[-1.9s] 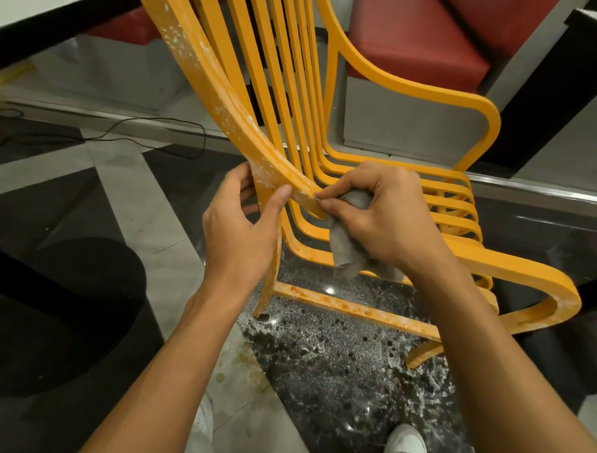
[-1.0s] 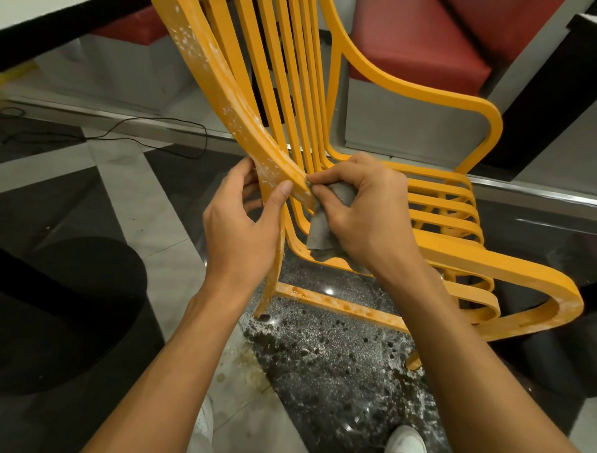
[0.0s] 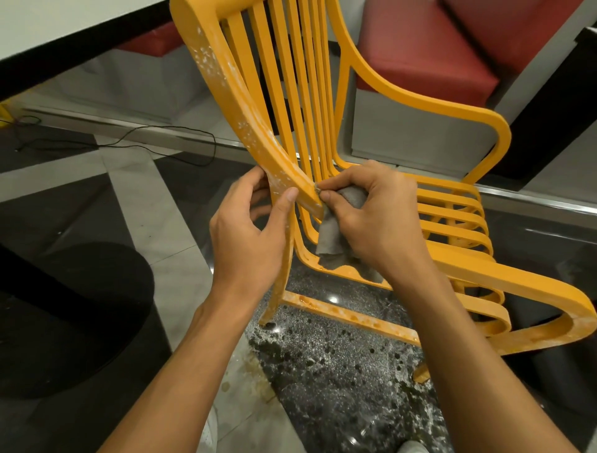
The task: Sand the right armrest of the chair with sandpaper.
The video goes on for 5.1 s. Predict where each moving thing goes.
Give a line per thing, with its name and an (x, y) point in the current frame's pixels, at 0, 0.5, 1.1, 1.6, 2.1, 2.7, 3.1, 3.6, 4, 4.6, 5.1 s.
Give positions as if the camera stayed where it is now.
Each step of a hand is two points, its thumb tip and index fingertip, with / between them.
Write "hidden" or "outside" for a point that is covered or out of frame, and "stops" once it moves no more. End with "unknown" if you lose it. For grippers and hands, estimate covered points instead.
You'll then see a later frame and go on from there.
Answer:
gray sandpaper sheet: (336, 235) (336, 232) (324, 224) (308, 212) (293, 205) (303, 210) (297, 203) (285, 200) (284, 197) (282, 187) (271, 180)
left hand: (289, 188)/(275, 164) (282, 188)/(272, 166) (277, 187)/(273, 163) (270, 180)/(270, 163) (258, 173)/(262, 159) (258, 172)/(261, 158) (257, 173)/(259, 156) (251, 168)/(253, 148) (249, 165)/(251, 144) (243, 160)/(245, 135) (241, 160)/(242, 134)
right hand: (323, 192)/(319, 186) (315, 192)/(313, 186) (312, 181)/(309, 177) (299, 168)/(295, 164) (284, 161)/(282, 153) (297, 163)/(294, 159) (290, 154)/(287, 149) (274, 152)/(271, 143) (276, 147)/(273, 140) (277, 135)/(274, 130) (265, 126)/(263, 120)

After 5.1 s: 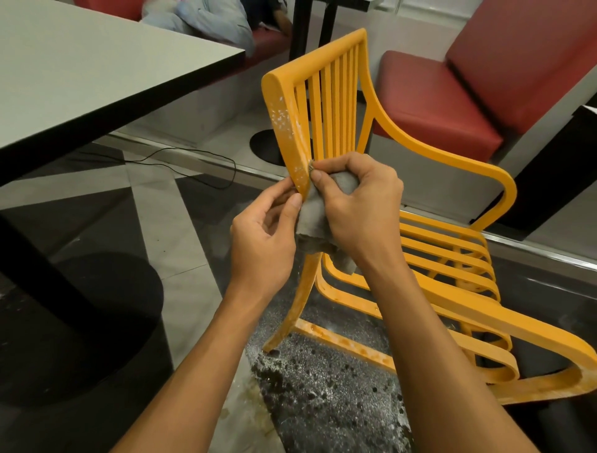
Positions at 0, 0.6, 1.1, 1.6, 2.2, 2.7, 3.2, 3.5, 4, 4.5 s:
gray sandpaper sheet: (316, 217) (326, 227) (314, 205) (317, 221) (307, 195) (313, 210) (306, 190) (309, 193) (308, 194) (304, 170)
left hand: (294, 198)/(295, 175) (293, 197)/(292, 172) (288, 193)/(287, 166) (284, 193)/(285, 168) (283, 192)/(286, 167) (278, 187)/(282, 161) (277, 185)/(280, 161) (276, 186)/(281, 161) (275, 183)/(282, 160) (273, 182)/(279, 159)
right hand: (317, 172)/(316, 167) (324, 183)/(323, 179) (314, 161)/(313, 157) (316, 177)/(316, 170) (309, 151)/(308, 144) (311, 165)/(311, 157) (310, 141)/(310, 137) (312, 143)/(311, 137) (307, 144)/(307, 138) (306, 121)/(305, 114)

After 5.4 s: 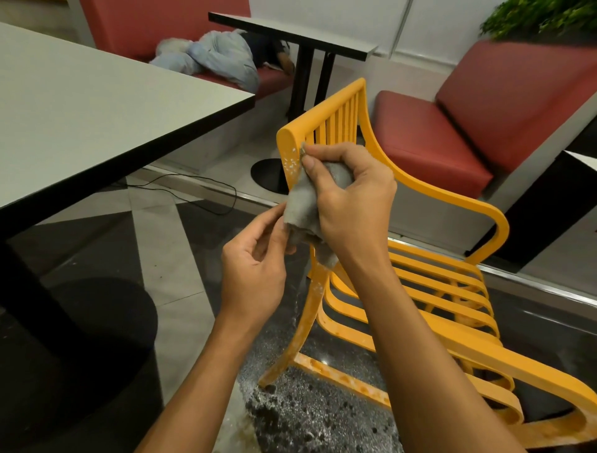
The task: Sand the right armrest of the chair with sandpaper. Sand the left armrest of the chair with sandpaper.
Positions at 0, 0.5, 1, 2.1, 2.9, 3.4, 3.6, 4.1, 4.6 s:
gray sandpaper sheet: (305, 204) (315, 235) (321, 312) (280, 245) (274, 189) (276, 190) (276, 190) (282, 199) (283, 225)
left hand: (282, 222)/(287, 203) (278, 223)/(287, 205) (306, 284)/(306, 268) (267, 216)/(254, 196) (278, 183)/(273, 162) (286, 188)/(283, 166) (288, 187)/(284, 168) (286, 192)/(279, 172) (292, 225)/(292, 205)
right hand: (310, 161)/(310, 152) (316, 195)/(315, 187) (335, 278)/(336, 254) (315, 271)/(311, 238) (364, 278)/(361, 258) (374, 277)/(364, 261) (376, 278)/(364, 262) (377, 275)/(364, 264) (377, 272)/(362, 264)

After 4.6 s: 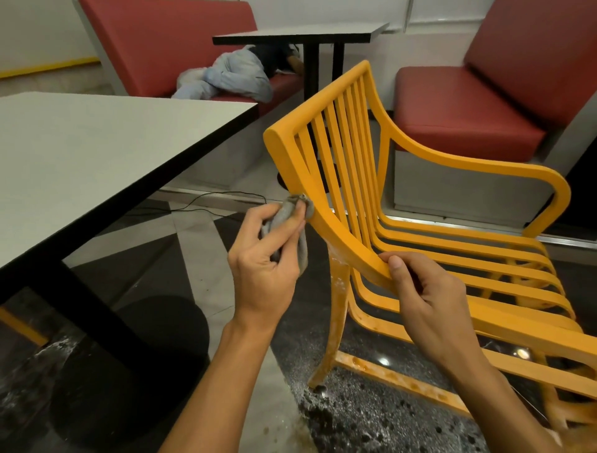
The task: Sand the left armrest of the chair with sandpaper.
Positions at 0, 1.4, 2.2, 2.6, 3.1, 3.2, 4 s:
gray sandpaper sheet: (288, 226) (309, 254) (319, 269) (319, 269) (320, 277) (321, 275) (327, 275)
left hand: (297, 224)/(295, 204) (315, 241)/(312, 236) (325, 257)/(323, 254) (320, 253)/(319, 251) (329, 266)/(325, 250) (329, 265)/(325, 250) (336, 269)/(332, 257)
right hand: (396, 261)/(380, 255) (419, 248)/(392, 261) (416, 253)/(395, 273) (415, 254)/(396, 275) (415, 254)/(404, 282) (415, 254)/(403, 283) (410, 257)/(406, 293)

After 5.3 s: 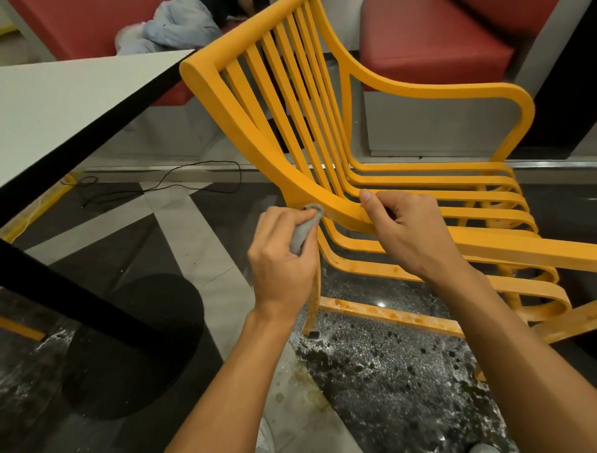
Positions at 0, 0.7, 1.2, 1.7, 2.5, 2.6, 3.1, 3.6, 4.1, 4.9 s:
gray sandpaper sheet: (304, 230) (309, 230) (333, 238) (325, 235) (360, 249) (350, 246) (367, 251) (397, 260) (433, 263) (414, 262)
left hand: (314, 222)/(309, 213) (317, 218)/(312, 214) (341, 231)/(336, 227) (336, 228)/(329, 224) (368, 242)/(362, 240) (360, 240)/(354, 240) (375, 242)/(369, 244) (405, 253)/(398, 255) (439, 256)/(431, 256) (422, 256)/(416, 252)
right hand: (363, 190)/(374, 229) (372, 189)/(367, 217) (411, 201)/(407, 209) (416, 202)/(410, 210) (446, 211)/(440, 215) (446, 211)/(440, 215) (446, 211)/(440, 215) (460, 211)/(453, 214) (488, 213)/(480, 216) (490, 214)/(480, 218)

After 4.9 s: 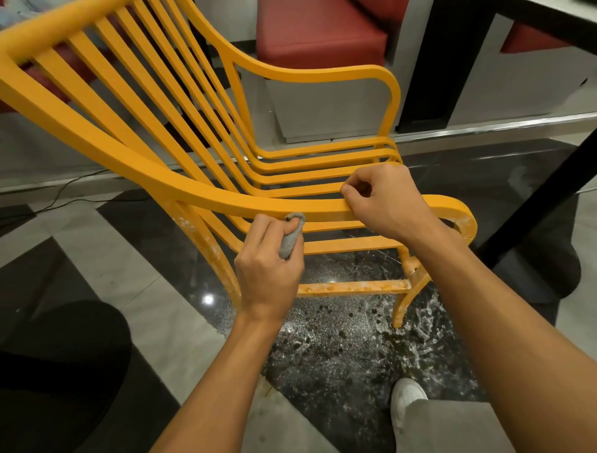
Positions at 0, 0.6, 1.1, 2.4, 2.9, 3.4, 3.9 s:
gray sandpaper sheet: (291, 236) (251, 232) (255, 234) (318, 267) (351, 323) (371, 308) (375, 285)
left hand: (296, 229)/(291, 227) (261, 223)/(252, 225) (264, 224)/(257, 226) (336, 256)/(323, 248) (352, 288)/(332, 263) (362, 272)/(362, 273) (359, 258)/(367, 266)
right hand: (347, 182)/(343, 187) (346, 181)/(343, 189) (344, 183)/(342, 189) (388, 204)/(379, 201) (364, 293)/(359, 297) (394, 264)/(399, 258) (384, 266)/(385, 253)

